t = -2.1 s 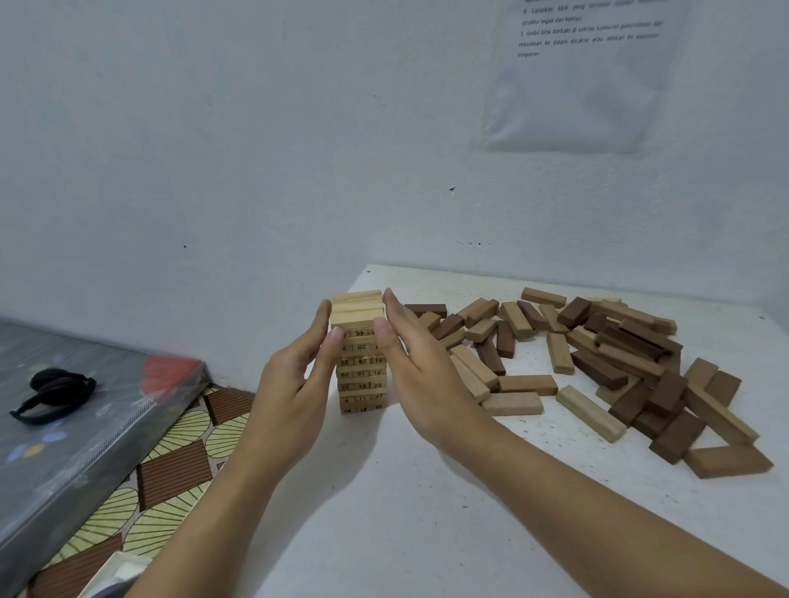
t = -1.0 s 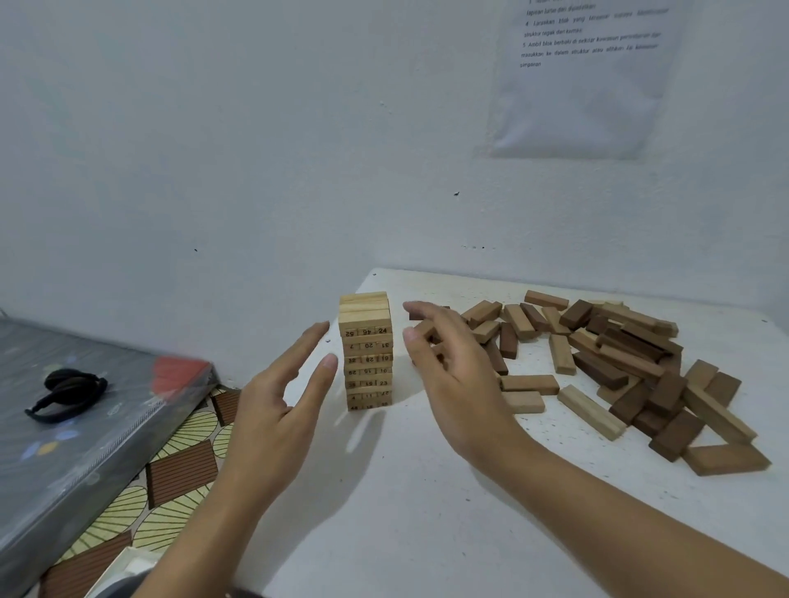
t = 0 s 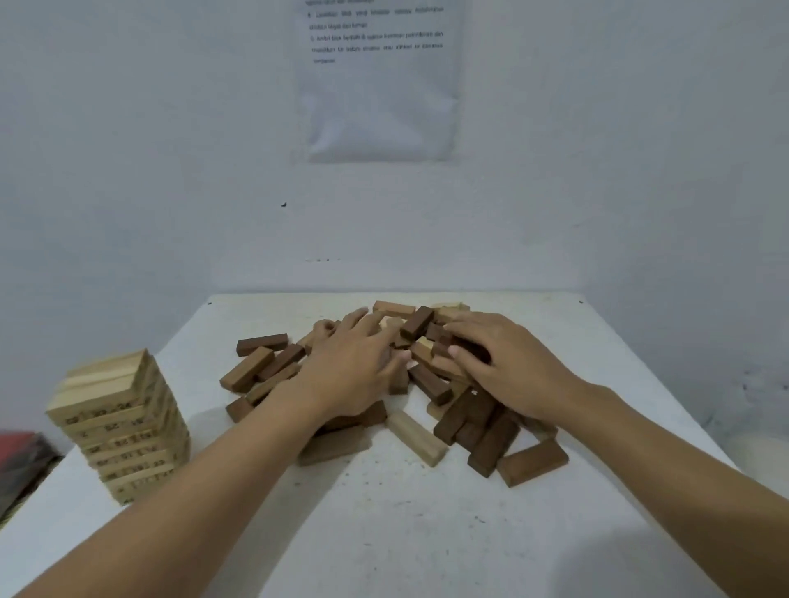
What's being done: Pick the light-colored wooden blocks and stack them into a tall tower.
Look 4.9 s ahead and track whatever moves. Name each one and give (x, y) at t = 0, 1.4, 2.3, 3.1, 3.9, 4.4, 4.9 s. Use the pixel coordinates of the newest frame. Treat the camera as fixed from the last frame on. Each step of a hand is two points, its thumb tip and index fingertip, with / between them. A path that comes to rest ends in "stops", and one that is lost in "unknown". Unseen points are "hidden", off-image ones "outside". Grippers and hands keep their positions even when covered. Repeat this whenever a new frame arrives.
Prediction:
light wooden block: hidden hidden (408, 353) (348, 513) stops
light wooden block: hidden (477, 330) (475, 332) (383, 484) (369, 493) stops
dark brown wooden block: (417, 323) (417, 323) (417, 323) (417, 323) (414, 333) (377, 350) (377, 350)
left hand: (406, 349)/(401, 324) (393, 335)/(399, 304) (426, 362)/(422, 336) (360, 538)/(357, 499) (340, 495)/(352, 485) stops
right hand: (450, 345)/(440, 326) (494, 333)/(485, 339) (472, 325)/(473, 323) (365, 479)/(381, 493) (432, 334)/(408, 331) (416, 326)/(382, 321) (420, 349)/(427, 344)

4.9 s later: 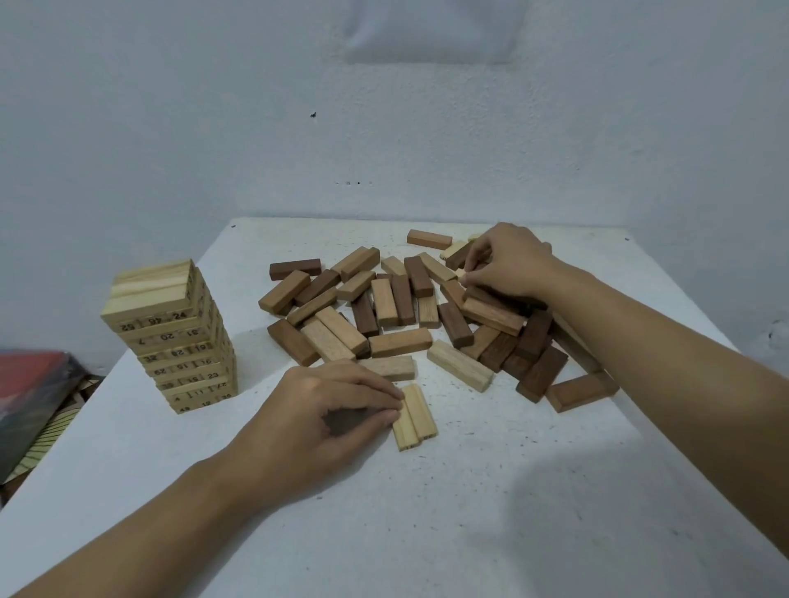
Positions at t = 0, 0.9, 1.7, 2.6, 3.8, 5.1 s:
light wooden block: (404, 428) (406, 433) (402, 431) (402, 422) (132, 312) (117, 284)
light wooden block: (420, 412) (420, 412) (420, 421) (420, 418) (165, 308) (149, 279)
light wooden block: (465, 276) (453, 371) (439, 419) (440, 418) (195, 303) (182, 271)
left hand: (392, 412)/(405, 404) (405, 426)/(408, 410) (415, 459)/(405, 412) (430, 459)/(410, 399) (143, 365)/(165, 278) (110, 323)/(112, 263)
right hand: (460, 279)/(467, 275) (435, 362)/(434, 363) (441, 437)/(422, 400) (424, 452)/(410, 385) (165, 350)/(173, 278) (172, 302)/(206, 247)

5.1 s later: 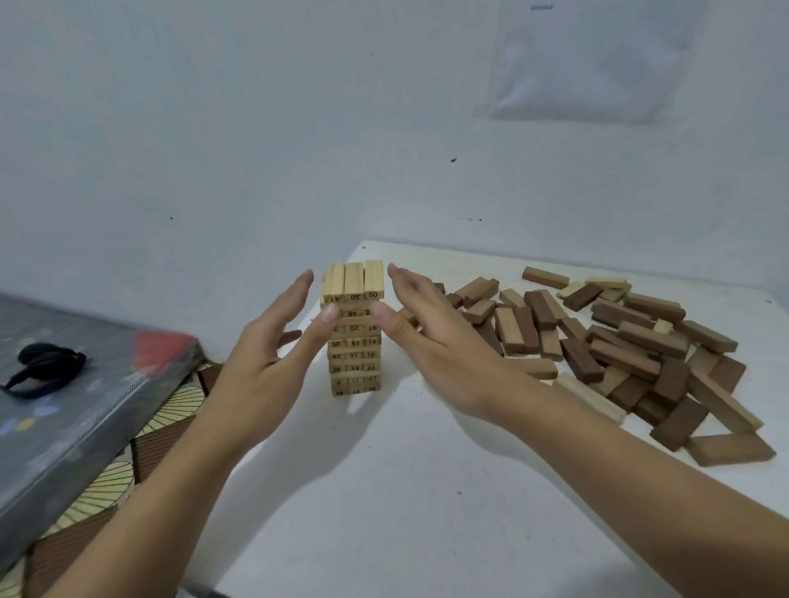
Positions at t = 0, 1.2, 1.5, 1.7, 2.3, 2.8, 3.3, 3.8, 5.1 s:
left hand: (336, 311)/(322, 267) (330, 306)/(337, 273) (331, 307)/(335, 273) (329, 306)/(337, 277) (330, 306)/(338, 281) (339, 305)/(343, 276) (338, 302)/(347, 273) (337, 314)/(319, 279) (595, 340)/(599, 319)
right hand: (375, 301)/(385, 262) (372, 301)/(361, 269) (371, 301)/(354, 268) (374, 302)/(352, 277) (374, 300)/(365, 269) (365, 298)/(352, 277) (366, 297)/(356, 277) (369, 299)/(371, 267) (669, 348)/(650, 339)

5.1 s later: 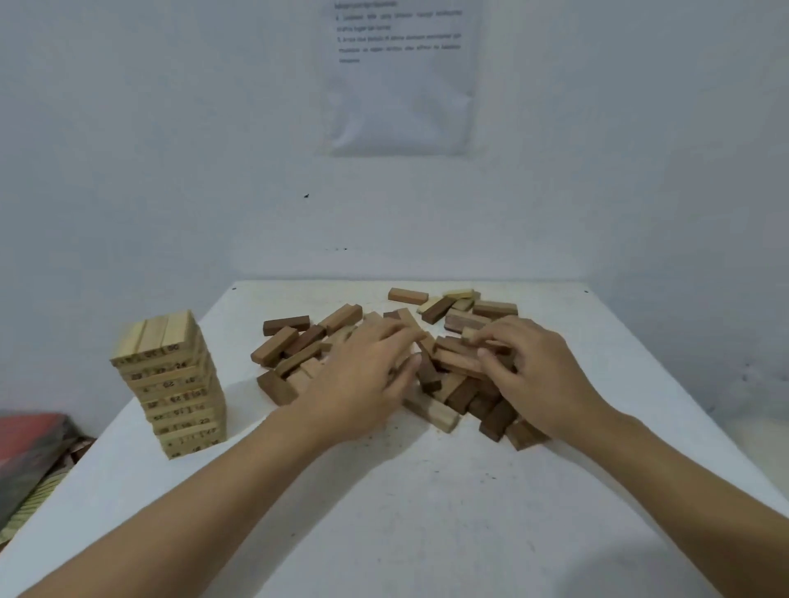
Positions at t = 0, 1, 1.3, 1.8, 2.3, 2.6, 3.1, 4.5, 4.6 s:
light wooden block: (430, 303) (430, 303) (427, 298) (428, 290) (389, 443) (384, 460) (391, 446) (393, 438) (394, 437)
light wooden block: (459, 293) (457, 294) (456, 293) (461, 302) (424, 449) (412, 475) stops
left hand: (419, 353)/(427, 332) (435, 296)/(433, 298) (442, 301)/(433, 297) (436, 285)/(435, 294) (391, 454)/(389, 438) (391, 472)/(398, 450) (392, 456)/(403, 444) (394, 446)/(407, 435) (394, 445)/(408, 433)
right hand: (482, 349)/(468, 343) (465, 289)/(455, 291) (466, 290)/(456, 290) (475, 305)/(461, 296) (445, 432)/(420, 436) (432, 454)/(416, 468) (514, 319)/(496, 325) (497, 331)/(481, 331) (496, 332)/(477, 329)

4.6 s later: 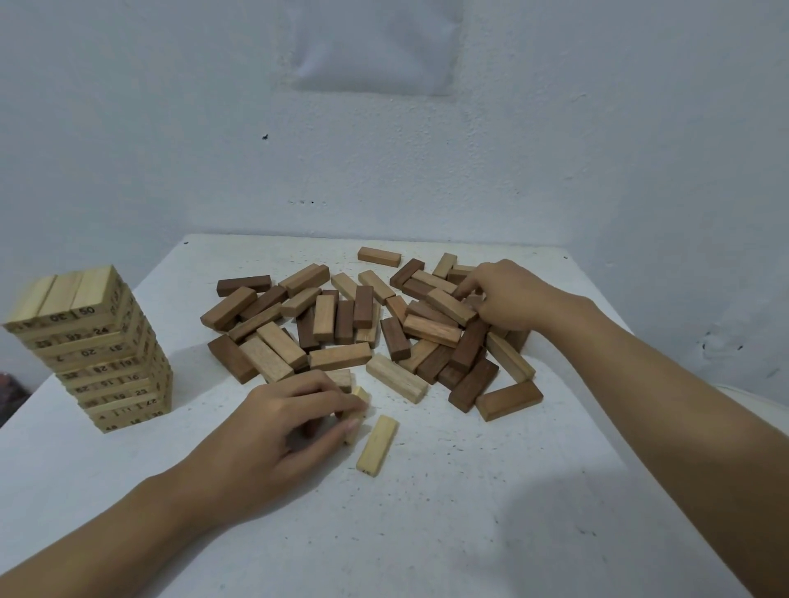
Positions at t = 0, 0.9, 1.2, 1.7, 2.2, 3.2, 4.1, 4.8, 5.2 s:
light wooden block: (355, 411) (354, 410) (348, 419) (341, 447) (342, 444) (344, 438) (346, 421) stops
light wooden block: (377, 445) (377, 445) (377, 445) (377, 445) (365, 432) (366, 433) (351, 432) (351, 430) (350, 437)
light wooden block: (472, 300) (446, 275) (409, 369) (397, 440) (382, 429) (383, 437) (356, 448) (353, 449) (351, 455)
left hand: (355, 419)/(372, 405) (356, 418)/(371, 402) (352, 424)/(370, 407) (357, 462)/(359, 426) (368, 462)/(357, 421) (365, 476)/(357, 417) (354, 470)/(342, 424) (351, 462)/(347, 430) (352, 475)/(348, 429)
right hand: (472, 298)/(452, 295) (446, 278)/(450, 271) (399, 375)/(387, 362) (385, 452)/(380, 434) (372, 437)/(358, 406) (397, 437)/(369, 411) (363, 457)/(364, 407) (376, 449)/(381, 418) (369, 461)/(358, 406)

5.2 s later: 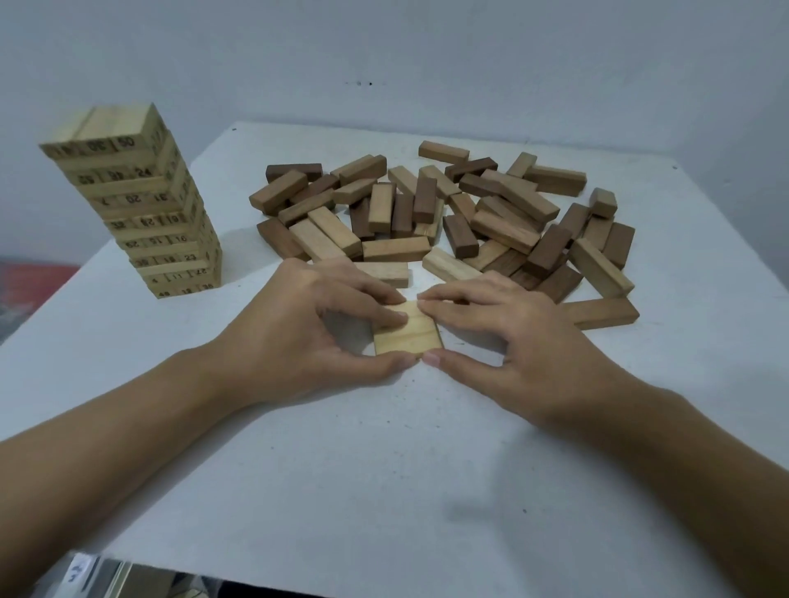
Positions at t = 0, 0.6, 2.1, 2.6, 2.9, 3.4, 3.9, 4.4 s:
light wooden block: (402, 309) (377, 266) (59, 80) (88, 93) (92, 91) (82, 87) (89, 90) (90, 88)
light wooden block: (407, 327) (380, 288) (67, 95) (96, 108) (100, 106) (88, 102) (97, 103) (97, 103)
light wooden block: (408, 344) (382, 310) (76, 116) (104, 125) (108, 125) (96, 121) (103, 122) (104, 122)
left hand: (409, 362)/(405, 318) (378, 325)/(367, 276) (60, 130)/(61, 69) (65, 138)/(111, 111) (70, 150)/(114, 109) (57, 144)/(78, 95) (64, 146)/(107, 111) (67, 145)/(117, 120)
right hand: (427, 351)/(416, 298) (408, 320)/(401, 268) (99, 108)/(97, 75) (123, 126)/(153, 75) (131, 130)/(162, 81) (127, 127)/(156, 78) (133, 128)/(155, 81) (136, 132)/(147, 91)

